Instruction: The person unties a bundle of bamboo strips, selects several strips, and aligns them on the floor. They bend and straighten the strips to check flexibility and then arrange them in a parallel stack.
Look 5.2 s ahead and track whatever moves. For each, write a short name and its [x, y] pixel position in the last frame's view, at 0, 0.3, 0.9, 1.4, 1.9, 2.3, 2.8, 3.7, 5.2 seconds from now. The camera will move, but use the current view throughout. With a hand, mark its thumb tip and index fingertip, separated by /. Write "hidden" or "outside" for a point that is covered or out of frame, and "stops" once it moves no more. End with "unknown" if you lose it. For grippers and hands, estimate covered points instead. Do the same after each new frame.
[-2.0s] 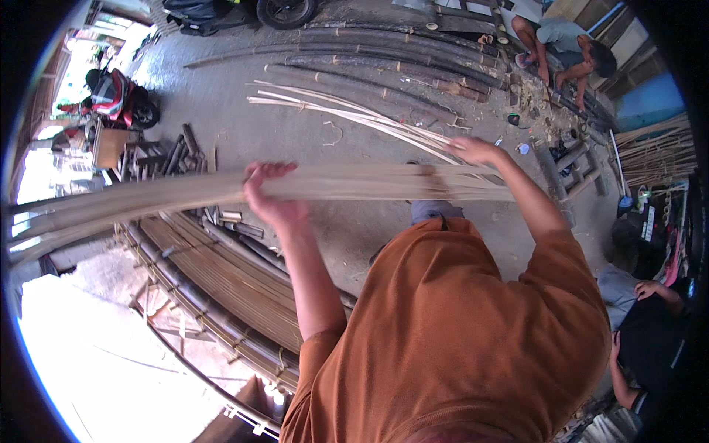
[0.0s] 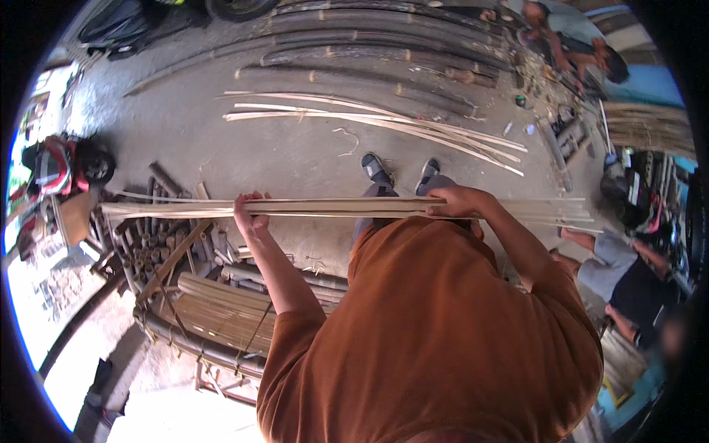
thick bundle of pale bamboo strips: [349, 207] [393, 208] [413, 210] [406, 206] [379, 201] [348, 188] [356, 176] [413, 142] [354, 158]
left hand: [240, 198]/[245, 196] [260, 191]/[271, 187] [267, 179]/[280, 173] [266, 178]/[277, 178] [275, 175]/[279, 175] [270, 166]/[274, 164] [296, 155]/[301, 152] [389, 197]/[387, 196] [250, 169]/[262, 131]
right hand: [427, 216]/[429, 200] [439, 230]/[445, 203] [468, 243]/[470, 216] [471, 237]/[471, 208] [473, 231]/[477, 204] [468, 225]/[476, 195] [415, 178]/[413, 145] [432, 173]/[434, 133] [347, 170]/[350, 157]

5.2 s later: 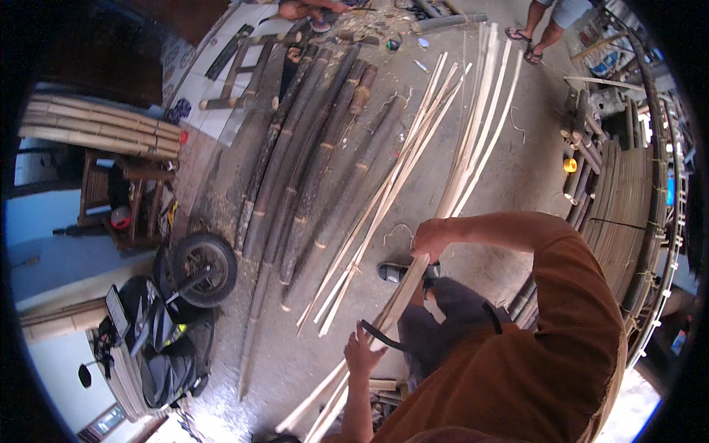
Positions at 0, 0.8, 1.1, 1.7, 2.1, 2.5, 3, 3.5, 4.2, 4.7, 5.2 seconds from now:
thick bundle of pale bamboo strips: [427, 249] [418, 214] [423, 204] [401, 213] [394, 222] [375, 225] [409, 210] [412, 217] [410, 243] [414, 245] [415, 246]
curly bamboo tying fibre: [397, 228] [397, 228] [397, 228] [397, 228] [397, 228] [397, 228] [393, 224] [398, 232] [408, 251] [418, 254] [417, 255]
left hand: [388, 349]/[358, 323] [431, 209]/[421, 208] [442, 191]/[433, 193] [404, 223]/[385, 205] [394, 238]/[390, 235] [382, 235]/[376, 223] [407, 244]/[398, 236] [409, 242]/[402, 240] [413, 248]/[413, 247] [414, 250]/[416, 253] [416, 248]/[419, 250]
right hand: [435, 262]/[424, 252] [448, 185]/[458, 173] [413, 222]/[398, 224] [395, 212]/[385, 214] [414, 214]/[406, 216] [415, 207]/[413, 207] [391, 223]/[394, 221] [402, 224]/[400, 228] [414, 252]/[414, 243] [430, 249]/[424, 252] [419, 259]/[420, 249]

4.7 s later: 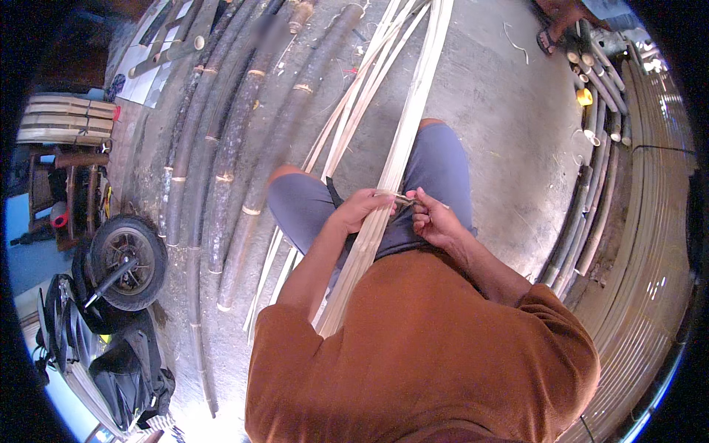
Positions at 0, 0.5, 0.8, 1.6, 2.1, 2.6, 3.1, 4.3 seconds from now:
thick bundle of pale bamboo strips: [389, 186] [391, 186] [388, 189] [378, 182] [365, 172] [360, 144] [355, 156] [355, 151]
curly bamboo tying fibre: [399, 198] [399, 199] [403, 202] [388, 187] [364, 205] [342, 172] [329, 152] [334, 146]
left hand: [391, 194]/[395, 202] [395, 191]/[400, 196] [395, 195]/[396, 201] [387, 186]/[388, 192] [371, 179]/[372, 186] [363, 170]/[365, 175] [355, 172]/[349, 173] [349, 171]/[344, 165]
right hand: [421, 189]/[410, 196] [400, 206]/[400, 186] [411, 208]/[413, 206] [406, 183]/[412, 185] [374, 196]/[381, 196] [354, 175]/[354, 176] [356, 153]/[362, 154] [359, 159]/[363, 157]

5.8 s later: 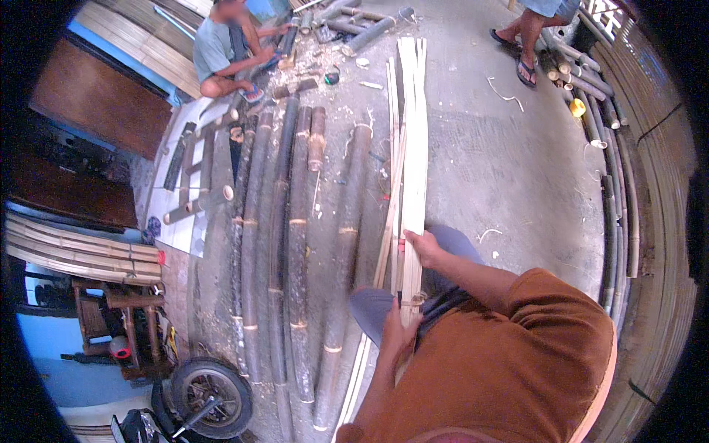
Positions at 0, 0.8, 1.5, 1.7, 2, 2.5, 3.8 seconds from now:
thick bundle of pale bamboo strips: [413, 260] [405, 173] [462, 128] [468, 140] [462, 142] [426, 192] [416, 188]
curly bamboo tying fibre: [412, 301] [397, 232] [463, 100] [468, 116] [464, 115] [417, 196] hidden
left hand: [421, 317]/[393, 298] [409, 292]/[388, 276] [464, 139]/[438, 130] [411, 186]/[396, 185] [438, 188]/[435, 194] [409, 282]/[400, 274] [374, 400]/[357, 398]
right hand: [406, 230]/[405, 233] [410, 132]/[406, 133] [448, 208]/[452, 200] [459, 204]/[460, 204] [444, 228]/[449, 221] [451, 223]/[427, 233] [441, 122]/[424, 120]

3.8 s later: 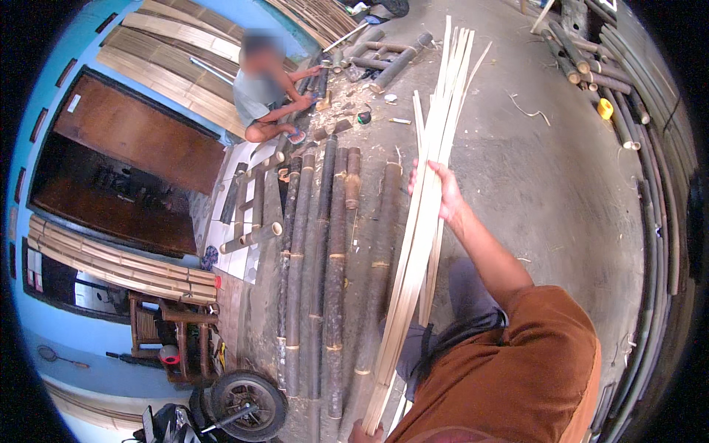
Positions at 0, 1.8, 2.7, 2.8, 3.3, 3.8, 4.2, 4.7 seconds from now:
thick bundle of pale bamboo strips: [421, 227] [468, 151] stops
thin bundle of long bamboo strips: [430, 282] [430, 282] [413, 304] [403, 305] [397, 314] [459, 301] [458, 309] [454, 311]
tan bamboo tying fibre: hidden [412, 381] [378, 391] [367, 396] [375, 384] [452, 360] [452, 368] [450, 371]
left hand: [383, 421]/[368, 417] [417, 391]/[413, 392] [381, 401]/[372, 403] [366, 406]/[357, 407] [376, 400]/[366, 402] [450, 383]/[448, 382] [453, 391]/[448, 389] [451, 393]/[444, 392]
right hand: [431, 162]/[414, 163] [543, 289]/[546, 289] [515, 277]/[515, 275] [512, 281]/[511, 280] [503, 289]/[502, 286] [467, 247]/[447, 260] [456, 265]/[452, 271] [452, 270]/[449, 279]

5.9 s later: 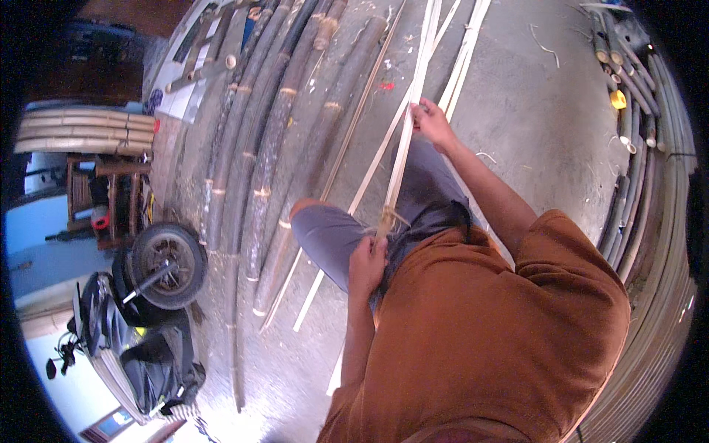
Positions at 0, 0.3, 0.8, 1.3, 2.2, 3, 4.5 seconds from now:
thin bundle of long bamboo strips: [399, 172] [387, 184] [396, 187] [399, 187] [381, 161] [390, 180] [494, 100]
tan bamboo tying fibre: [388, 219] [383, 218] [398, 212] [396, 205] [516, 118] [483, 167] [483, 167]
left hand: [384, 241]/[380, 247] [380, 242]/[380, 247] [387, 241]/[387, 243] [388, 241]/[389, 245] [368, 231]/[361, 227] [361, 295]/[374, 309] [482, 113]/[488, 127]
right hand: [412, 106]/[411, 105] [396, 188]/[400, 183] [410, 207]/[413, 207] [406, 190]/[416, 189] [475, 89]/[472, 96] [416, 86]/[395, 92] [446, 212]/[440, 206]

